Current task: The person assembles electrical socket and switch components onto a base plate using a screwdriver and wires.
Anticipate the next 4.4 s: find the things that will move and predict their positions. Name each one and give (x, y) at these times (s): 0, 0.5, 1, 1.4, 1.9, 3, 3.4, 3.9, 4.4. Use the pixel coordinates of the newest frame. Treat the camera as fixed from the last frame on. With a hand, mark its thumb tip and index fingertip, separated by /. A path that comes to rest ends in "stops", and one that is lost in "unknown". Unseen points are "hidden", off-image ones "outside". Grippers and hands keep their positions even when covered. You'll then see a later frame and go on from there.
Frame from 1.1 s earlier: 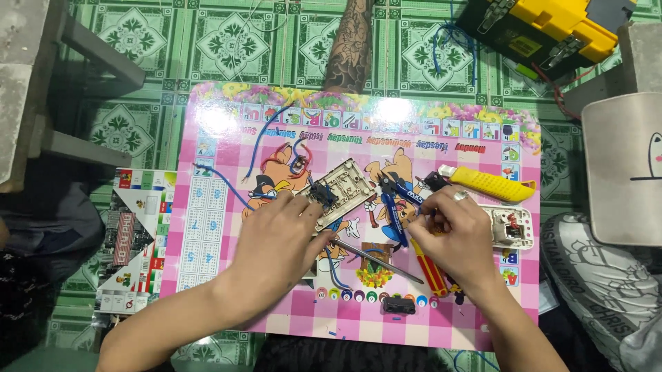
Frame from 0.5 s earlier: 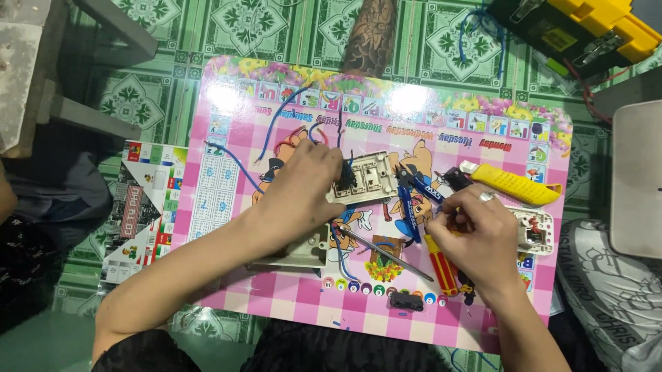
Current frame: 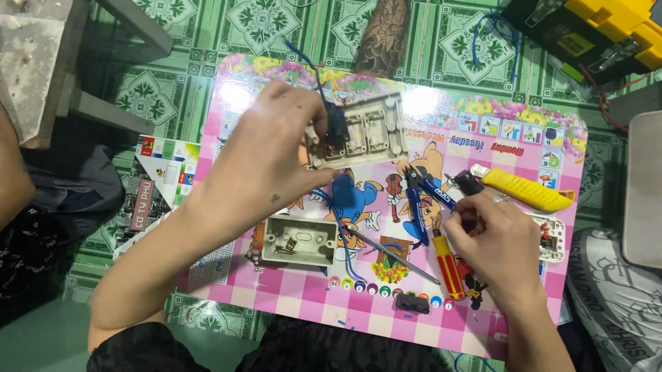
white socket plate with black module and wires: (357, 131) (358, 160) (359, 175) (354, 173) stops
left hand: (333, 178)/(314, 138) (327, 188)/(325, 158) (333, 201)/(334, 173) (366, 245)/(375, 239) (365, 245)/(371, 240) (389, 249)/(391, 228) (387, 228)/(384, 220) (386, 219)/(388, 217) (388, 228)/(386, 222)
right hand: (454, 214)/(460, 214) (447, 221)/(453, 220) (491, 202)/(492, 200) (554, 197)/(559, 193) (482, 143)/(483, 141) (421, 208)/(423, 202) (399, 218)/(399, 216) (394, 220)/(394, 221) (393, 229)/(399, 221)

